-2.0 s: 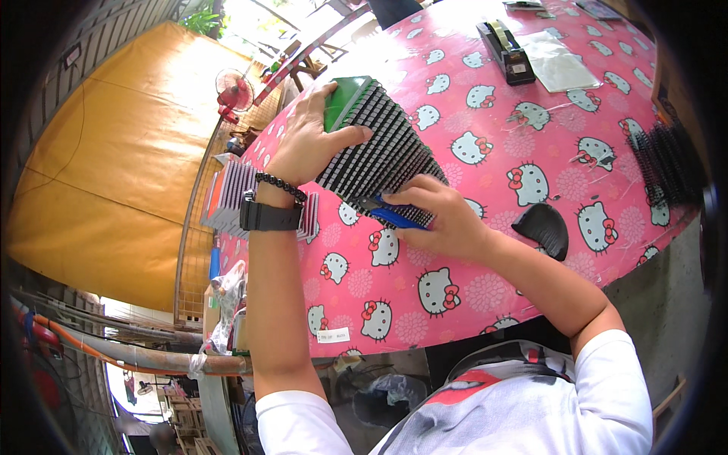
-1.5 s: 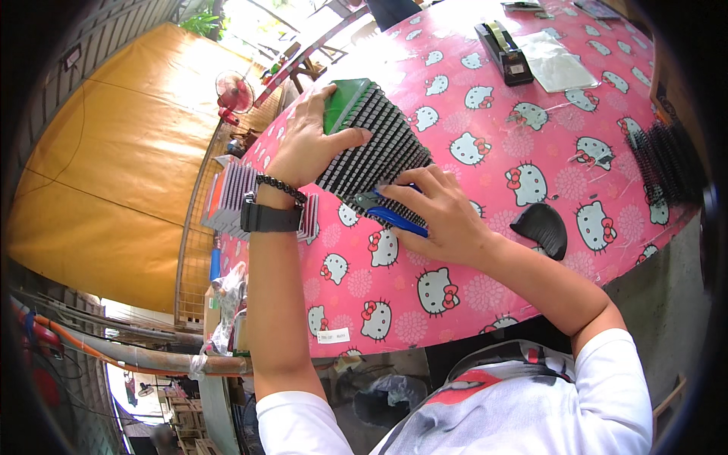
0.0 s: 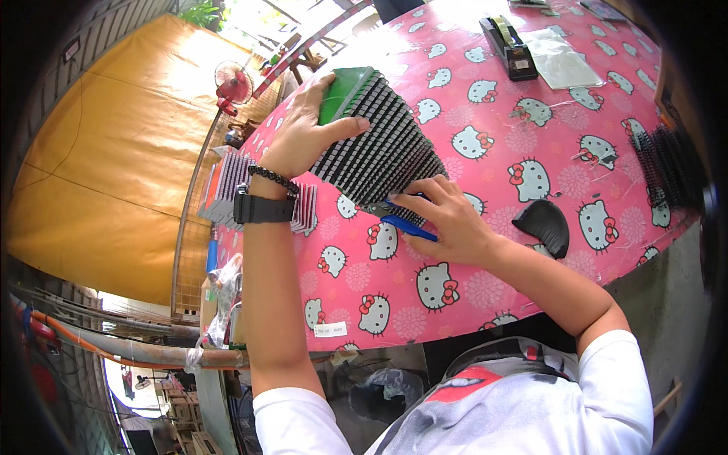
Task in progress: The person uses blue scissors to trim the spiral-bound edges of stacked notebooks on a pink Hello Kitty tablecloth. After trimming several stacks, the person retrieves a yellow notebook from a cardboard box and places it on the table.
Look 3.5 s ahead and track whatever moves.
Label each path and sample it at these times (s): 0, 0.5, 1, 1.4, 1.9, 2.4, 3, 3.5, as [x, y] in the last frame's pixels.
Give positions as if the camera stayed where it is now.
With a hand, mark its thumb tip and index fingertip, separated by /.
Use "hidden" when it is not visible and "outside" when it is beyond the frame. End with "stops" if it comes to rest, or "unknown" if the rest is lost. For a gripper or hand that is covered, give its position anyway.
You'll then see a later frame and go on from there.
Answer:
blue-handled cutting pliers: [400, 220] [406, 223] [407, 223] [409, 229] [413, 224] stops
right hand: [415, 237]/[399, 200] [413, 223]/[404, 220] [418, 240]/[403, 207] [416, 239]/[404, 226] [421, 243]/[405, 211] [421, 240]/[409, 213] [429, 239]/[417, 212] [430, 244]/[417, 209]

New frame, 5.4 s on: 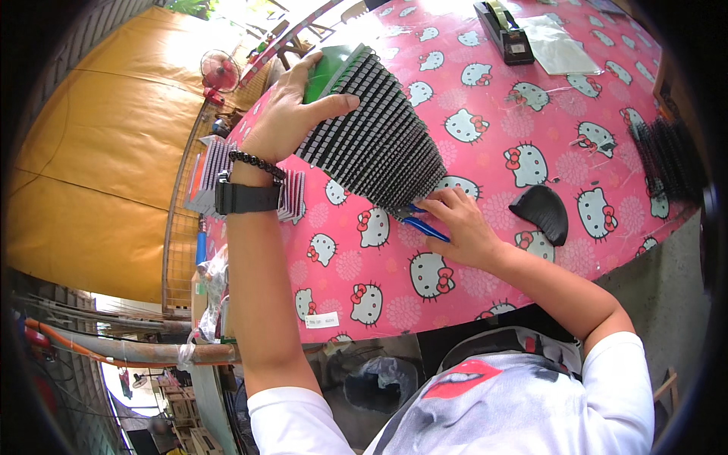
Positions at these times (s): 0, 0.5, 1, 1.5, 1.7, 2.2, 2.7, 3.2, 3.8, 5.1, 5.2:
blue-handled cutting pliers: [421, 221] [419, 218] [422, 217] [424, 226] [422, 225] [424, 224] [434, 228] [429, 225] [427, 227] [434, 229] [433, 229]
right hand: [426, 239]/[420, 205] [427, 233]/[423, 215] [435, 233]/[421, 205] [434, 246]/[424, 211] [434, 243]/[420, 209] [430, 240]/[423, 208] [428, 227]/[427, 231] [437, 243]/[425, 211] [434, 243]/[426, 211] [425, 227]/[429, 228] [421, 221]/[429, 230]

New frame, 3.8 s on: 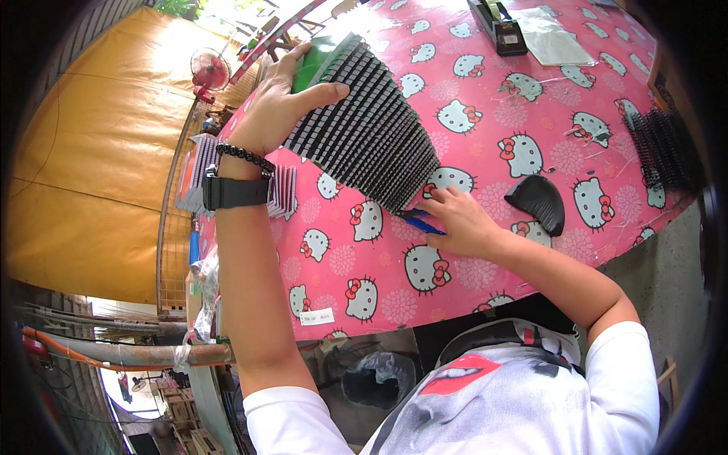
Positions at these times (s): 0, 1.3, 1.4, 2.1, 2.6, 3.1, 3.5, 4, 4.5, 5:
blue-handled cutting pliers: [421, 220] [429, 221] [427, 221] [419, 215] [420, 223] [429, 213] [465, 211] stops
stack of green spiral notebooks: [361, 121] [365, 118] [361, 123] [367, 127] [375, 125] [372, 119] [372, 119] [376, 112] [306, 128] [279, 141]
left hand: [340, 89]/[304, 51] [346, 86]/[311, 41] [342, 92]/[305, 46] [349, 90]/[304, 44] [358, 84]/[311, 41] [295, 43]/[272, 23] [353, 202]/[346, 183] [390, 198]/[368, 172] [346, 193]/[323, 180] [323, 195]/[308, 188]
right hand: [429, 236]/[420, 204] [419, 220]/[423, 221] [415, 214]/[423, 222] [427, 228]/[419, 205] [436, 233]/[424, 203] [431, 217]/[437, 203] [441, 189]/[452, 152] [420, 156]/[437, 126] [356, 141]/[361, 125] [325, 141]/[327, 130]

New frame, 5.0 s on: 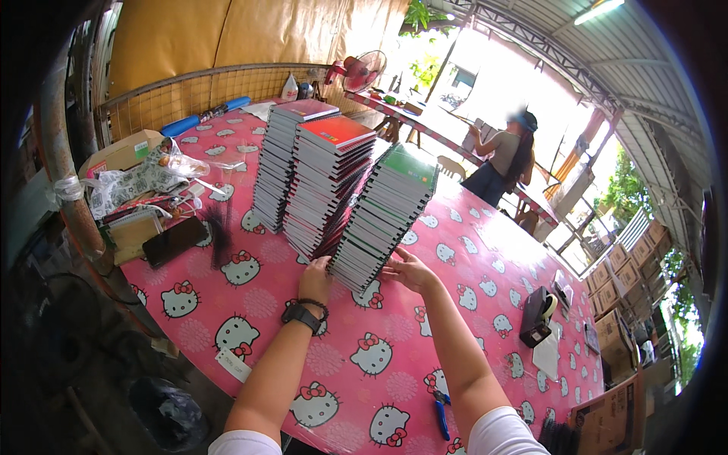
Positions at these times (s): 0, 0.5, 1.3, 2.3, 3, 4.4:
stack of green spiral notebooks: [381, 218] [357, 208] stops
left hand: [330, 277]/[328, 257] [307, 262]/[310, 246] [315, 243]/[315, 234] [360, 370]/[353, 341] [370, 408]/[360, 375] [367, 412]/[370, 385]
right hand: [388, 256]/[387, 245] [387, 278]/[396, 258] outside outside outside outside

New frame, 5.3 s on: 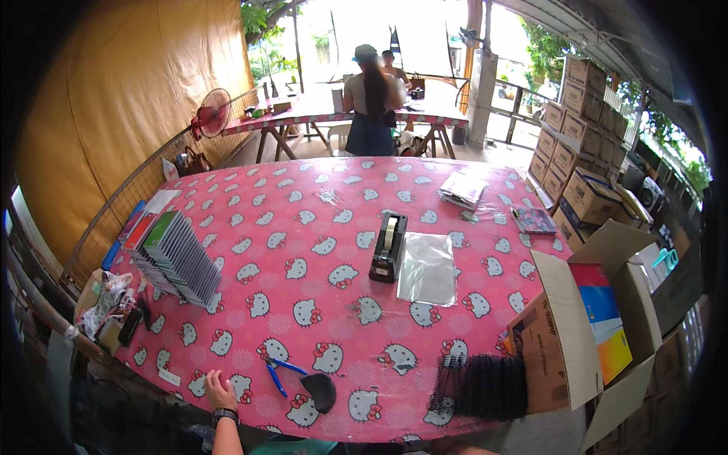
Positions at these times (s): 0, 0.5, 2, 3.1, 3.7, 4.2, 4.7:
stack of yellow-orange unbound notebooks: [613, 354] [613, 354] [573, 361] [585, 372] [584, 374] [589, 371] [591, 368]
left hand: [227, 382]/[217, 371] [221, 373]/[211, 364] [582, 414]/[597, 380] [580, 418]/[599, 390] [589, 412]/[603, 384] [601, 405]/[611, 375] [605, 400]/[611, 372]
right hand: [446, 438]/[446, 434] outside/[463, 451] [610, 346]/[586, 358] [633, 326]/[605, 339] [625, 326]/[604, 339] [623, 326]/[603, 340] [626, 337]/[606, 348]

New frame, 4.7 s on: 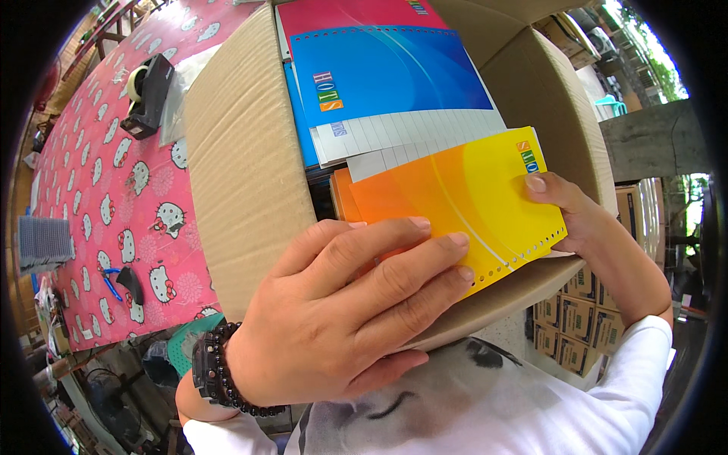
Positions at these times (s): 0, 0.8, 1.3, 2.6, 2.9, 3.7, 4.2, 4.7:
stack of yellow-orange unbound notebooks: [461, 210] [521, 226] [567, 251] [93, 289] [96, 262] [110, 224] [118, 225] [126, 228]
second stack of yellow-orange unbound notebooks: hidden [429, 258] [456, 239] hidden hidden [139, 221] [153, 222] [188, 210]
left hand: [423, 349]/[448, 277] outside/[404, 181] [629, 120]/[502, 121] [75, 310]/[99, 272] [82, 286]/[99, 257] [102, 245]/[119, 221] [113, 236]/[126, 219] [123, 244]/[131, 224]
right hand: [524, 178]/[474, 184] [578, 199]/[513, 159] [629, 221]/[537, 133] [43, 261]/[79, 221] [82, 185]/[107, 166] [126, 238]/[147, 201] [141, 220]/[158, 200] [182, 199]/[195, 175]

